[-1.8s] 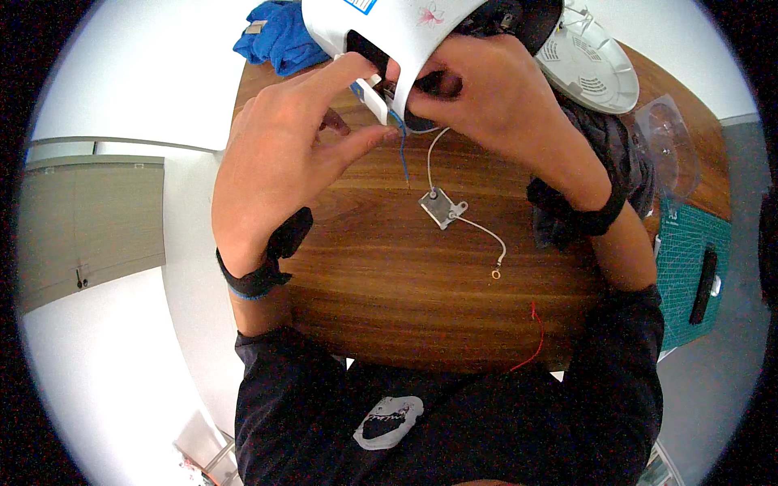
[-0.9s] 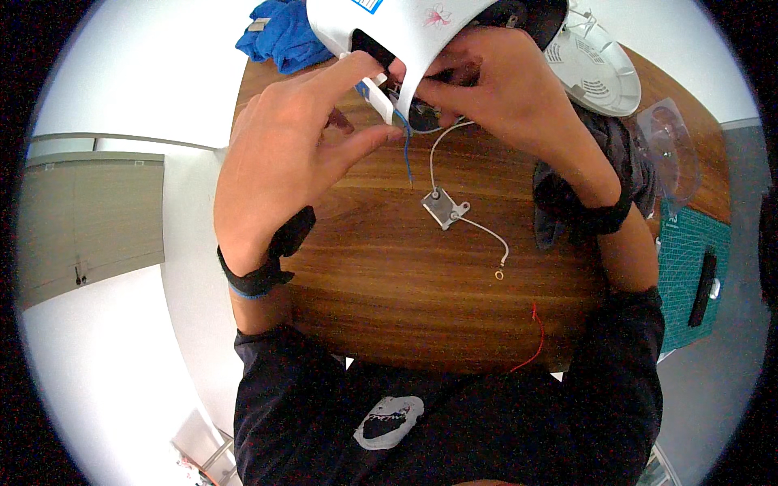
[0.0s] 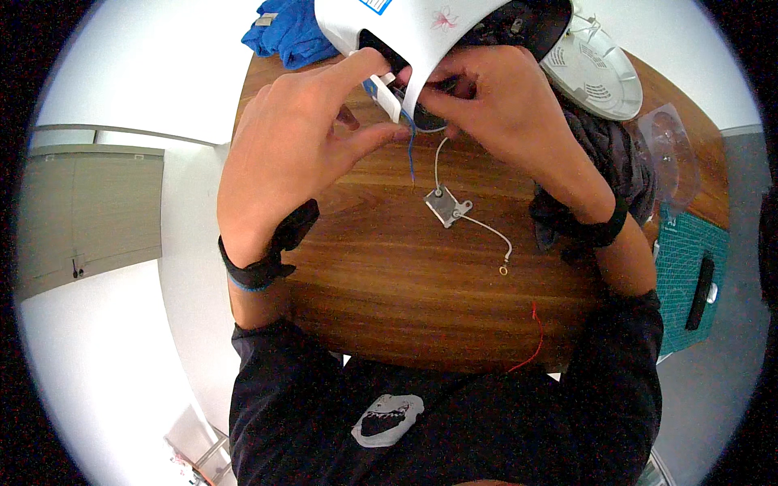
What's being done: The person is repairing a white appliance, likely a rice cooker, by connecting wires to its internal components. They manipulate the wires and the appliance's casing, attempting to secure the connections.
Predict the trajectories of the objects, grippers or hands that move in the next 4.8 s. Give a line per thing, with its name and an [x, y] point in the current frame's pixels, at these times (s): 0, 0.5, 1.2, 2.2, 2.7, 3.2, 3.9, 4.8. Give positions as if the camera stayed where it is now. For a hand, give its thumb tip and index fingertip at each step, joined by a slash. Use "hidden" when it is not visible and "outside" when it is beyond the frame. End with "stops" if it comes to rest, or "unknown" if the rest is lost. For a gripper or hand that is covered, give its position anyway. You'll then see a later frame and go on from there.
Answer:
white and blue control panel: [383, 97] [382, 98] [380, 102] [387, 93] [376, 98] [380, 92] [372, 66] [373, 73]
left hand: [387, 134]/[385, 69] [385, 133]/[383, 74] [389, 136]/[385, 79] [394, 126]/[392, 71] [377, 131]/[371, 73] [388, 125]/[381, 72] [376, 107]/[362, 20] [386, 109]/[381, 47]
right hand: [418, 97]/[418, 84] [421, 109]/[414, 95] [422, 118]/[419, 108] [423, 91]/[425, 100] [415, 98]/[408, 100] [415, 90]/[408, 89] [416, 77]/[424, 94] [413, 76]/[419, 88]

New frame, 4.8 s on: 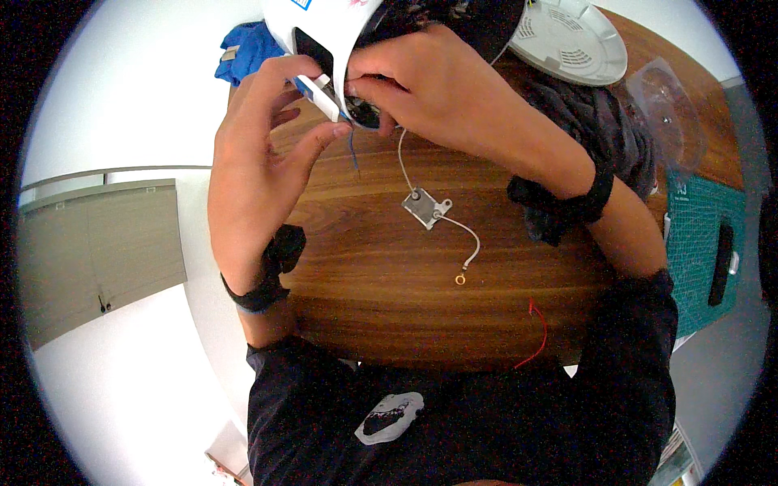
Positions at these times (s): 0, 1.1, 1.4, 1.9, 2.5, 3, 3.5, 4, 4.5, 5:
white rice cooker body: [381, 24] [380, 22] [379, 22] [383, 15] [389, 13] [390, 11] [390, 10] [380, 7] [379, 5] [385, 6]
white and blue control panel: [316, 96] [319, 95] [318, 95] [319, 88] [321, 76] [323, 73] [324, 71] [312, 67] stops
left hand: [338, 126]/[316, 69] [330, 125]/[316, 73] [326, 125]/[312, 73] [343, 113]/[309, 59] [344, 111]/[293, 64] [374, 113]/[323, 98] [362, 95]/[320, 90] [347, 90]/[303, 37] [348, 92]/[309, 72] [353, 93]/[306, 84]
right hand: [353, 89]/[367, 98] [349, 89]/[353, 95] [347, 89]/[345, 91] [351, 78]/[350, 83] [355, 71]/[366, 84] [361, 72]/[366, 72] [364, 74]/[369, 75] [344, 74]/[354, 73] [346, 73]/[372, 63] [347, 75]/[342, 60]

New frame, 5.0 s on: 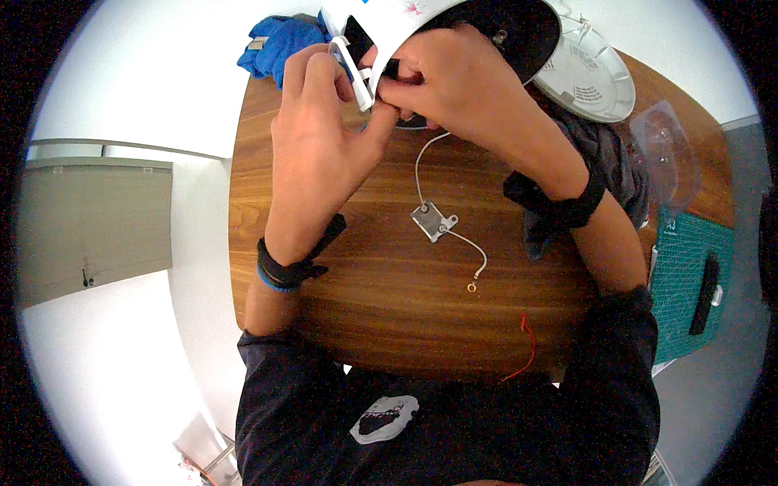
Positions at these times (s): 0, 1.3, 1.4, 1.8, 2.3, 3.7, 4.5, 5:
left hand: [382, 103]/[341, 86] [380, 106]/[343, 92] [381, 105]/[344, 92] [379, 104]/[344, 94] [384, 104]/[347, 94] [393, 114]/[341, 35] [395, 120]/[349, 39] [400, 117]/[359, 42]
right hand: [381, 84]/[377, 69] [386, 82]/[371, 68] [385, 80]/[370, 66] [386, 73]/[372, 66] [399, 77]/[419, 80] [401, 78]/[410, 75] [394, 74]/[381, 71] [391, 72]/[381, 63]

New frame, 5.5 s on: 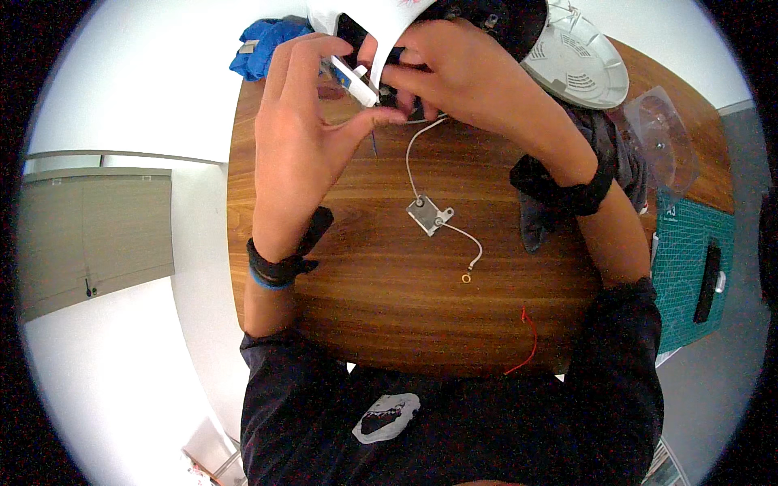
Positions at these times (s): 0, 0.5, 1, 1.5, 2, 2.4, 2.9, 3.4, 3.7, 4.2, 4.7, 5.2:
white and blue control panel: [350, 79] [347, 80] [349, 83] [348, 80] [344, 82] [340, 83] [333, 84] [330, 84] [335, 85] [341, 86] [346, 85] [349, 84]
left hand: [386, 108]/[344, 41] [376, 110]/[355, 47] [367, 107]/[358, 59] [369, 109]/[354, 58] [340, 99]/[343, 58] [342, 99]/[346, 57] [340, 99]/[333, 60] [333, 99]/[330, 64] [338, 97]/[336, 64] [347, 100]/[340, 65] [348, 97]/[344, 64] [354, 100]/[347, 62]
right hand: [385, 72]/[371, 61] [381, 71]/[369, 63] [378, 70]/[363, 62] [382, 75]/[380, 76] [384, 74]/[388, 73] [394, 71]/[391, 67] [390, 77]/[396, 72] [386, 74]/[389, 70] [386, 69]/[390, 67] [386, 74]/[392, 70] [394, 75]/[396, 77] [390, 73]/[392, 66]

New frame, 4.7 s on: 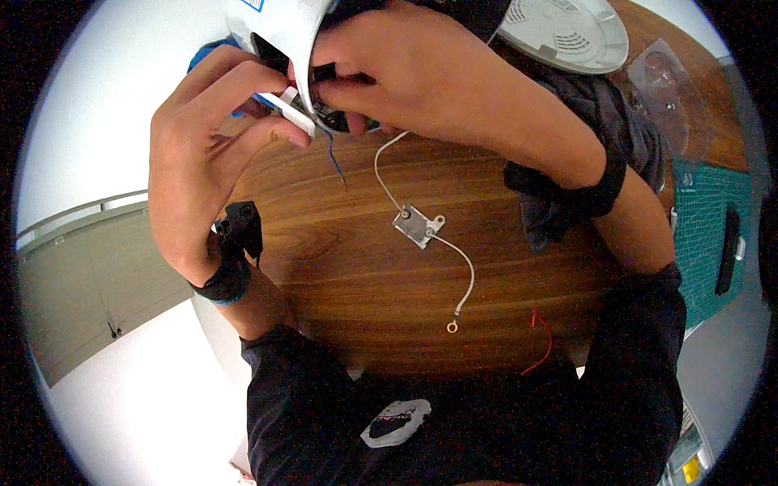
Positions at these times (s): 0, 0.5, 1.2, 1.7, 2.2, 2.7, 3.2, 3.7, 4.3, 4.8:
left hand: [292, 122]/[276, 88] [298, 125]/[278, 85] [294, 126]/[279, 85] [300, 125]/[283, 82] [299, 124]/[286, 82] [301, 128]/[284, 81] [296, 129]/[276, 88] [295, 130]/[277, 90] [292, 126]/[280, 92] [304, 127]/[291, 78]
right hand: [331, 88]/[340, 86] [329, 85]/[334, 72] [329, 90]/[340, 80] [337, 92]/[336, 85] [335, 86]/[337, 74] [330, 88]/[330, 76] [320, 90]/[315, 88] [325, 95]/[323, 85] [325, 90]/[324, 93] [327, 89]/[326, 94]

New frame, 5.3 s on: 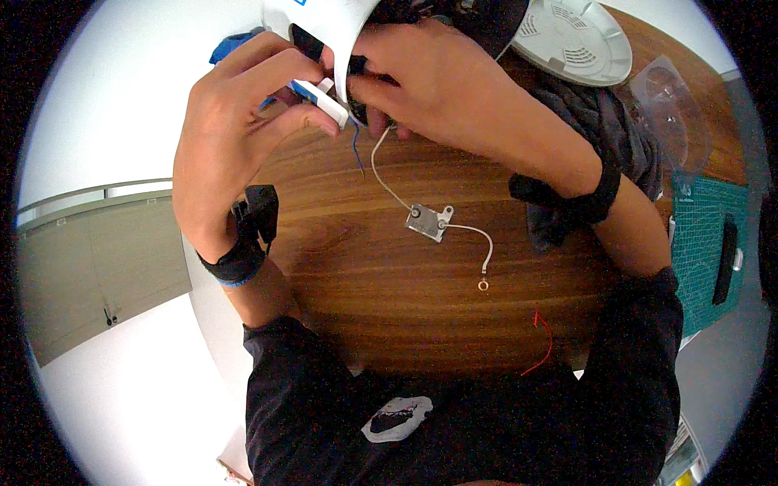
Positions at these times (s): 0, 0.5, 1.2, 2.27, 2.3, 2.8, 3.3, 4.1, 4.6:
right hand: [351, 76]/[353, 75] [352, 87]/[353, 82] [352, 84]/[353, 88] [358, 84]/[348, 80] [359, 82]/[348, 78] [356, 88]/[354, 88] [353, 87]/[356, 88] [350, 86]/[347, 91] [352, 85]/[356, 95]

